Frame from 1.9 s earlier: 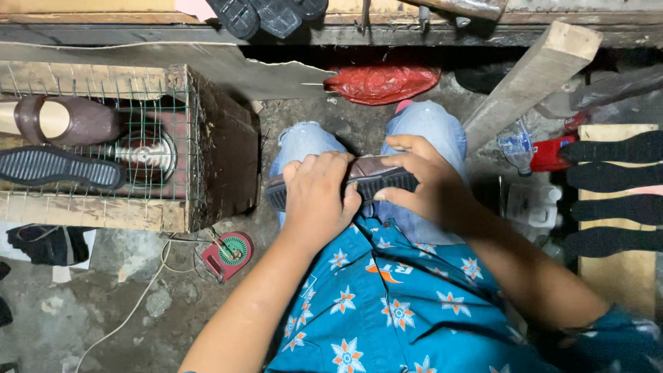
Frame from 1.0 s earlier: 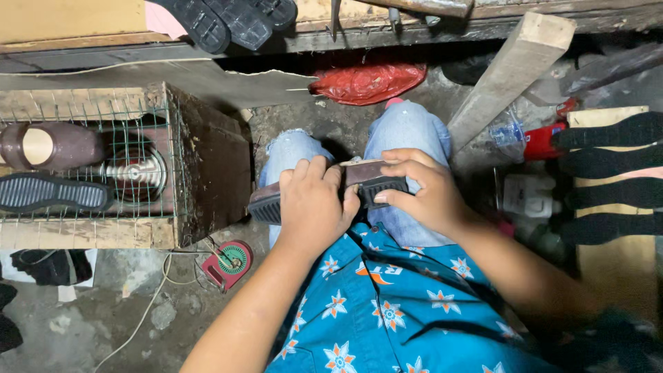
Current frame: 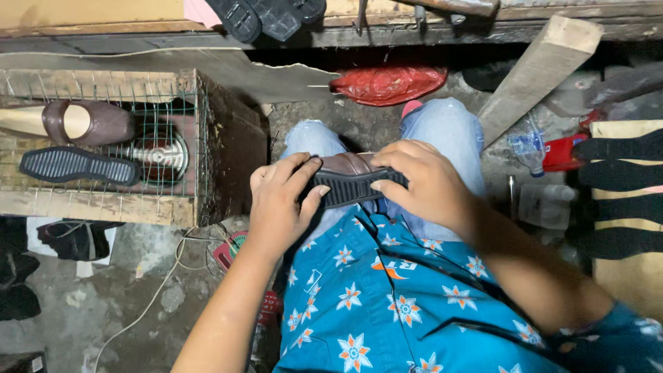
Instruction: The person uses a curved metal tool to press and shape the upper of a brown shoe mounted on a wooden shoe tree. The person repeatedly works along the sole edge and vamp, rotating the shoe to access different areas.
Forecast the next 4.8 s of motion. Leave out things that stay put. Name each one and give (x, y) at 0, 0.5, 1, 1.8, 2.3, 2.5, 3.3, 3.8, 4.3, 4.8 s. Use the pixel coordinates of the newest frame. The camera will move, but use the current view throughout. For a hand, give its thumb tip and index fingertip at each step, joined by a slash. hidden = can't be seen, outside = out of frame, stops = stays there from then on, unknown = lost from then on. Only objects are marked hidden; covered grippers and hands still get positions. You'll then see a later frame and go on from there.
brown shoe with black sole on wooden last: (340, 180) (339, 182) (343, 185) (353, 171) (372, 157) (379, 171) (350, 188) (314, 190) (334, 192) (321, 205)
left hand: (327, 190)/(318, 161) (333, 190)/(321, 179) (337, 191)/(322, 172) (366, 189)/(346, 138) (390, 178)/(373, 121) (392, 187)/(377, 136) (357, 208)/(345, 167) (313, 201)/(304, 172) (307, 199)/(308, 183) (311, 202)/(312, 190)
right hand: (378, 186)/(379, 164) (350, 191)/(360, 179) (353, 193)/(351, 165) (370, 183)/(354, 146) (383, 172)/(384, 150) (387, 183)/(394, 160) (360, 201)/(356, 169) (329, 204)/(324, 192) (325, 203)/(323, 179) (323, 204)/(322, 193)

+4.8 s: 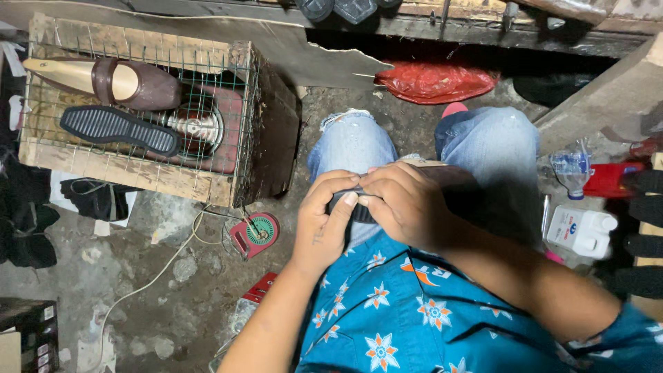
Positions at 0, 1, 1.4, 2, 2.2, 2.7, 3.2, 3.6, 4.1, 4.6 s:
brown shoe with black sole on wooden last: (363, 201) (387, 194) (377, 195) (389, 190) (388, 191) (396, 189) (390, 184) (403, 184) (425, 187) (427, 183)
left hand: (353, 196)/(355, 183) (362, 200)/(361, 189) (356, 190)/(358, 184) (375, 186)/(373, 171) (376, 187)/(375, 165) (392, 197)/(375, 173) (372, 195)/(355, 161) (383, 210)/(373, 173) (423, 210)/(412, 173) (379, 165)/(379, 112)
right hand: (364, 200)/(367, 189) (372, 204)/(379, 185) (385, 206)/(391, 189) (397, 205)/(405, 176) (400, 203)/(407, 190) (404, 208)/(410, 170) (408, 204)/(410, 157) (421, 216)/(418, 154) (424, 202)/(419, 159) (409, 220)/(413, 113)

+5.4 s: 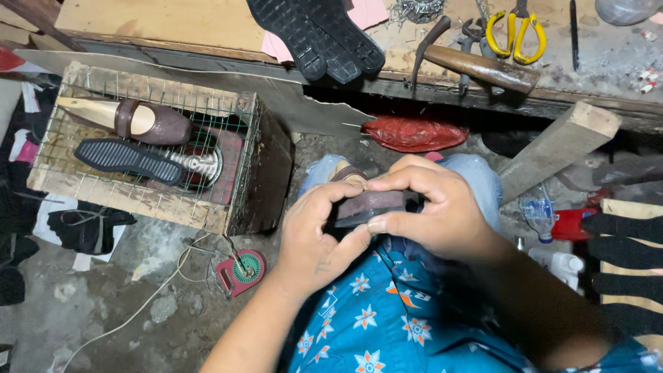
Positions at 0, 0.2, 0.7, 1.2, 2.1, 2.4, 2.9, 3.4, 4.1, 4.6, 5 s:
brown shoe with black sole on wooden last: (371, 205) (388, 182) (403, 188) (404, 198) (402, 207) (390, 203) (386, 202) (392, 204) (384, 202) (377, 197) (366, 196)
left hand: (374, 230)/(356, 188) (370, 229)/(342, 168) (356, 222)/(340, 178) (359, 232)/(346, 186) (364, 229)/(350, 196) (369, 220)/(356, 189) (363, 221)/(350, 193) (360, 226)/(348, 197) (365, 219)/(354, 188) (364, 216)/(353, 183) (359, 210)/(351, 187)
right hand: (378, 229)/(372, 189) (430, 190)/(423, 152) (459, 190)/(469, 161) (460, 207)/(477, 193) (470, 210)/(465, 186) (421, 214)/(421, 189) (412, 208)/(425, 184) (431, 214)/(440, 201) (387, 217)/(387, 198) (385, 206)/(385, 186) (372, 209)/(376, 196)

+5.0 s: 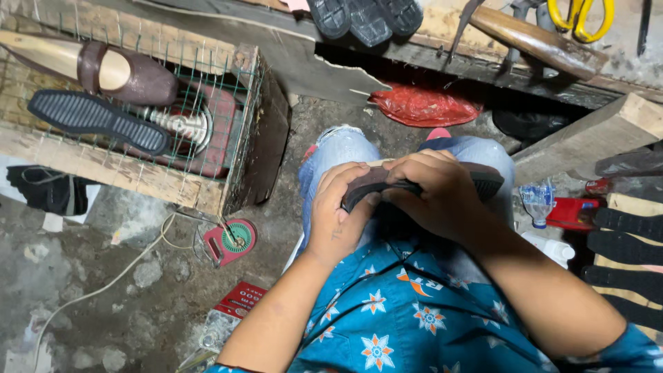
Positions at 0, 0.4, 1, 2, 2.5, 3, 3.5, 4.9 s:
brown shoe with black sole on wooden last: (381, 181) (415, 169) (410, 164) (414, 164) (412, 164) (412, 167) (411, 168) (422, 169)
curved metal hammer with wooden handle: (526, 38) (496, 21) (458, 126) (540, 196) (477, 173) outside (527, 192) (436, 181)
left hand: (372, 197)/(365, 169) (362, 160)/(361, 149) (369, 153)/(364, 147) (364, 153)/(358, 146) (367, 148)/(361, 142) (364, 151)/(359, 145) (362, 149)/(356, 143) (373, 168)/(358, 128)
right hand: (386, 195)/(392, 181) (470, 78)/(496, 37) (466, 174)/(469, 152) (484, 221)/(483, 212) (479, 225)/(491, 209) (545, 231)/(538, 210) (524, 238)/(523, 240) (436, 229)/(441, 220)

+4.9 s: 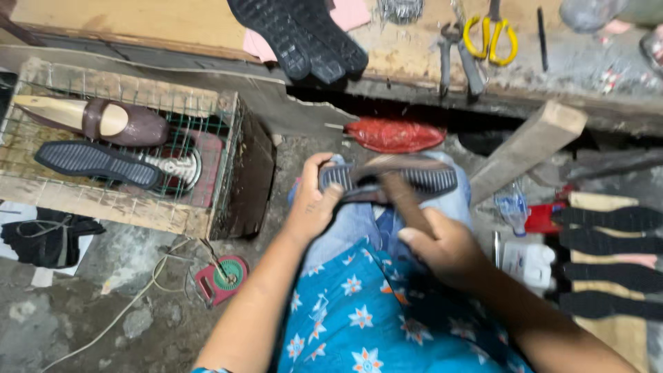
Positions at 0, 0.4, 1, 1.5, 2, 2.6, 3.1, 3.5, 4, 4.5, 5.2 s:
brown shoe with black sole on wooden last: (385, 181) (346, 199) (326, 222) (338, 225) (335, 221) (335, 223) (344, 226) (343, 224) (347, 221) (350, 220) (327, 164)
curved metal hammer with wooden handle: (400, 192) (467, 205) (398, 204) (397, 203) (403, 217) (378, 206) (410, 212) (399, 192) (416, 175) (409, 147) (404, 160)
left hand: (342, 184)/(326, 152) (324, 180)/(322, 149) (306, 184)/(314, 172) (321, 183)/(324, 169) (318, 177)/(321, 167) (332, 182)/(329, 174) (324, 170)/(325, 186) (326, 170)/(324, 185) (329, 155)/(326, 183) (331, 157)/(333, 177) (305, 149)/(306, 139)
right hand: (407, 235)/(412, 228) (441, 211)/(429, 210) (372, 224)/(370, 227) (364, 230)/(369, 228) (371, 227)/(377, 224) (348, 215)/(363, 207) (381, 223)/(393, 218) (360, 214)/(381, 212) (379, 192)/(394, 194) (367, 173)/(388, 171) (375, 169)/(387, 172)

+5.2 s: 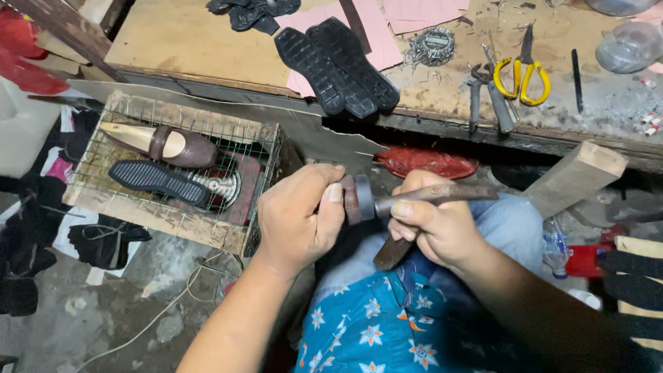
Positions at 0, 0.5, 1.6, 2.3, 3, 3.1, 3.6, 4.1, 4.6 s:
brown shoe with black sole on wooden last: (354, 199) (355, 220) (348, 187) (346, 176) (356, 190) (353, 181) (341, 201) (330, 217) (337, 224)
curved metal hammer with wooden handle: (427, 198) (428, 237) (417, 239) (416, 232) (408, 222) (412, 215) (395, 244) (435, 217) (398, 209)
left hand: (335, 185)/(338, 175) (338, 212)/(340, 205) (338, 200)/(336, 194) (348, 194)/(325, 194) (342, 181)/(331, 195) (342, 179)/(330, 195) (325, 193)/(335, 205) (304, 167)/(315, 175) (321, 172)/(315, 177)
right hand: (399, 205)/(410, 208) (402, 241)/(413, 243) (386, 255)/(399, 258) (377, 238)/(397, 244) (370, 233)/(385, 236) (366, 230)/(383, 233) (372, 266)/(382, 229) (409, 228)/(410, 233) (369, 229)/(371, 226)

